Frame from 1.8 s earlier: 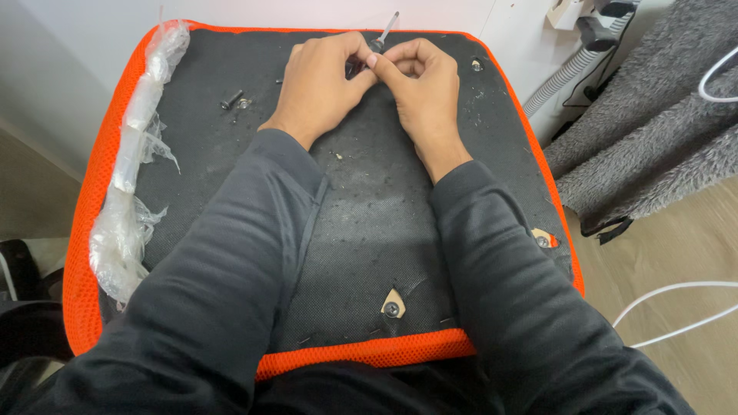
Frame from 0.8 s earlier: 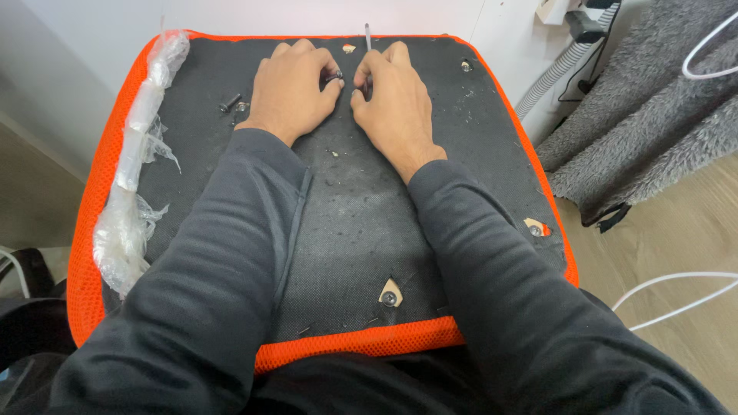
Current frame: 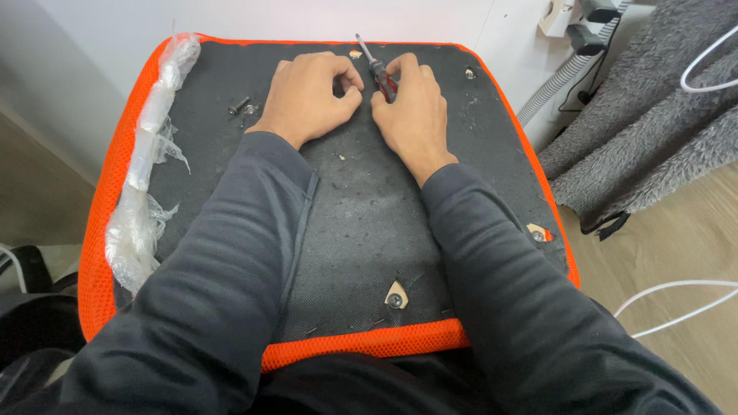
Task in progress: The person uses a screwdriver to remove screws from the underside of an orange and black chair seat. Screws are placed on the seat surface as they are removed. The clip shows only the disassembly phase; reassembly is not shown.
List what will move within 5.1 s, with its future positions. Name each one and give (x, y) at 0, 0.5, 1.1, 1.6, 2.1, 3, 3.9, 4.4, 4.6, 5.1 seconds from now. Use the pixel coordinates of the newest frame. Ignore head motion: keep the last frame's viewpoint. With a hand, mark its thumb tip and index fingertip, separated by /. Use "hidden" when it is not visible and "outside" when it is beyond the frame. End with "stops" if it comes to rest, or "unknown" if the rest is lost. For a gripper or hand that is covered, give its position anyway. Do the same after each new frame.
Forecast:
red and black screwdriver: (378, 71) (416, 60) (409, 66) (403, 72) (398, 74) (397, 77) (390, 76) (391, 69) stops
round black plastic foot: hidden hidden hidden hidden hidden (323, 52) hidden hidden (291, 95) (291, 107)
left hand: (354, 93)/(352, 91) (346, 86)/(322, 71) (315, 71)/(299, 74) (310, 75)/(293, 67) (324, 82)/(306, 87) (337, 32)/(326, 49) (327, 81)/(314, 72) (329, 77)/(312, 80) (332, 121)/(306, 102) (311, 134)/(311, 120)
right hand: (378, 95)/(393, 71) (411, 76)/(430, 60) (405, 74)/(428, 55) (400, 87)/(426, 53) (394, 92)/(411, 64) (391, 100)/(405, 69) (386, 96)/(396, 73) (391, 80)/(398, 68) stops

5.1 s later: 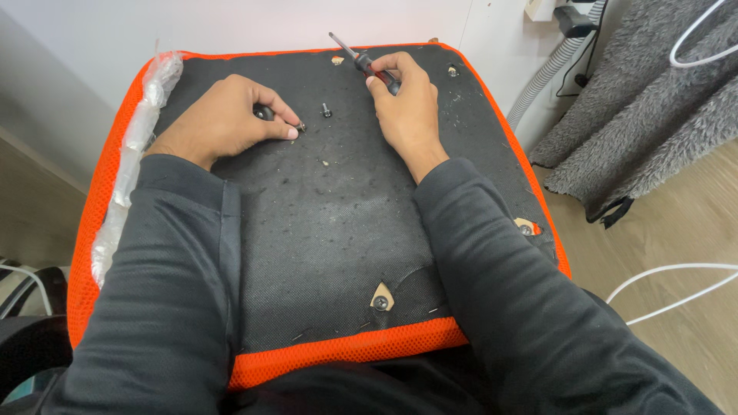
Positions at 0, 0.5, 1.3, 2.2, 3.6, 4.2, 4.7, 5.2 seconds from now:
red and black screwdriver: (369, 67) (371, 62) (367, 52) (367, 51) (357, 30) (281, 47) (272, 36) outside
round black plastic foot: (264, 113) (280, 103) (289, 94) (280, 85) stops
screw with brownish washer: (300, 127) (318, 114) (295, 112) stops
left hand: (291, 139)/(291, 125) (312, 122)/(307, 100) (283, 107)/(279, 48) (286, 114)/(268, 65) (194, 29)/(210, 21) (210, 82)/(225, 46) (220, 91)/(239, 55) (246, 76)/(253, 57)
right hand: (372, 78)/(376, 70) (374, 73)/(379, 67) (386, 42)/(386, 53) (388, 27)/(386, 42) (381, 2)/(385, 15) (272, 11)/(292, 21) (253, 3)/(278, 11) outside

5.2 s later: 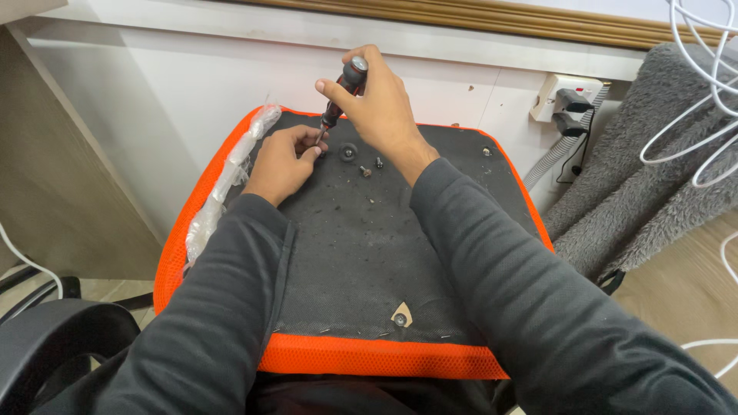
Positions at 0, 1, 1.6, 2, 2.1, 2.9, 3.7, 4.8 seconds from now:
red and black screwdriver: (338, 101) (330, 100) (326, 100) (329, 101) (326, 101) (322, 97) (328, 98) (319, 96)
left hand: (316, 149)/(322, 136) (319, 150)/(319, 143) (323, 150)/(317, 143) (312, 148)/(318, 144) (314, 148)/(319, 143) (315, 150)/(319, 145) (312, 148)/(319, 137) (315, 155)/(310, 151)
right hand: (319, 87)/(347, 68) (321, 72)/(345, 46) (319, 76)/(334, 40) (329, 72)/(341, 53) (327, 66)/(333, 46) (328, 57)/(331, 39) (341, 50)/(342, 42) (325, 57)/(326, 41)

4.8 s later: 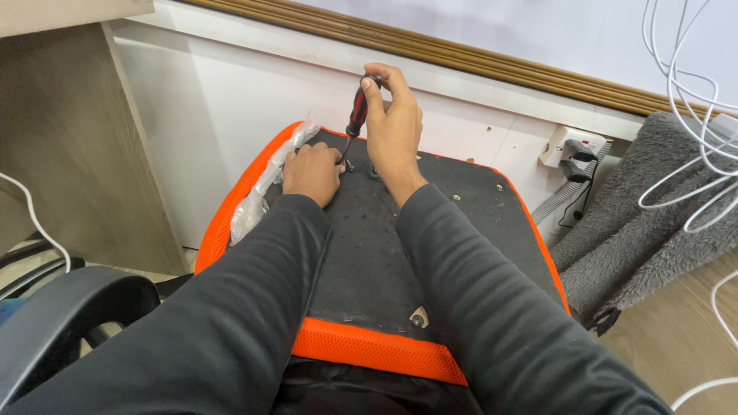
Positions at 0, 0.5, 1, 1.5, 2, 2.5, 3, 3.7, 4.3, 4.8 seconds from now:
left hand: (342, 168)/(338, 164) (342, 172)/(335, 167) (343, 163)/(350, 155) (344, 156)/(350, 153) (349, 156)/(349, 153) (351, 156)/(349, 148) (350, 158)/(349, 153) stops
right hand: (368, 85)/(370, 72) (362, 86)/(372, 75) (369, 83)/(380, 77) (375, 79)/(381, 68) (376, 81)/(387, 69) (364, 87)/(378, 71) (358, 95)/(382, 74) (375, 71)/(385, 76) (371, 73)/(381, 73) (372, 72)/(376, 76)

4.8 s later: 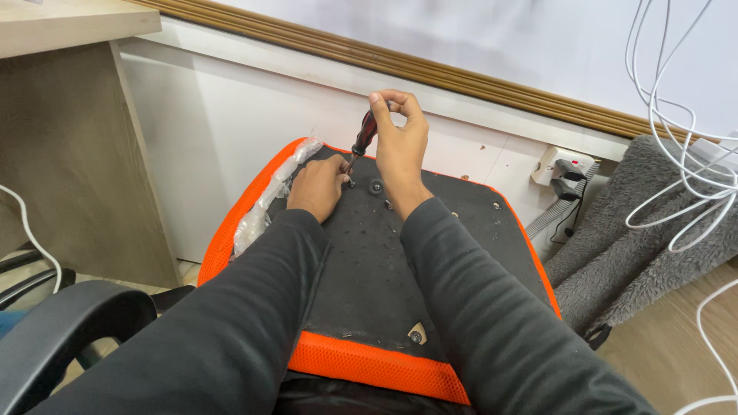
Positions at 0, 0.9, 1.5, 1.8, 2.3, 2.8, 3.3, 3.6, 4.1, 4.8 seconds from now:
right hand: (373, 96)/(377, 99) (366, 103)/(375, 94) (368, 109)/(385, 106) (382, 110)/(390, 106) (371, 109)/(385, 105) (380, 102)/(394, 106) (373, 104)/(384, 97) (372, 108)/(385, 101) (374, 98)/(388, 98) (372, 104)/(382, 100)

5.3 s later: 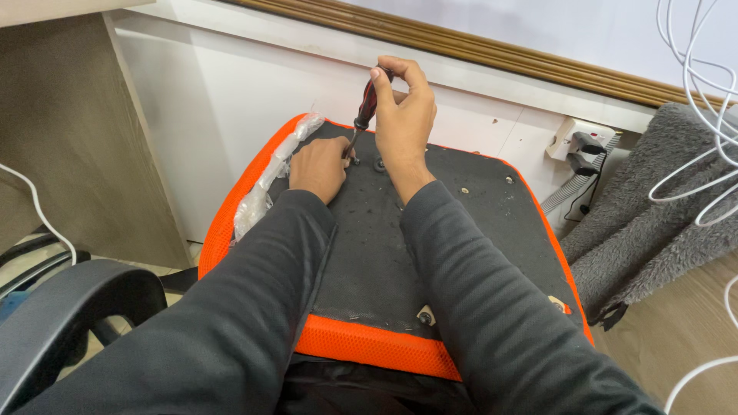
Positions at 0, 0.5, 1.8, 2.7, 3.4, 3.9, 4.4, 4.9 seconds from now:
left hand: (346, 161)/(347, 157) (346, 162)/(346, 162) (354, 157)/(351, 151) (352, 154)/(350, 149) (347, 149)/(354, 141) (351, 150)/(350, 144) (322, 161)/(335, 141) (343, 163)/(346, 160)
right hand: (376, 70)/(381, 62) (378, 72)/(387, 70) (365, 76)/(383, 69) (373, 71)/(383, 69) (367, 66)/(371, 55) (361, 73)/(378, 63) (369, 77)/(378, 74) (368, 80)/(371, 62)

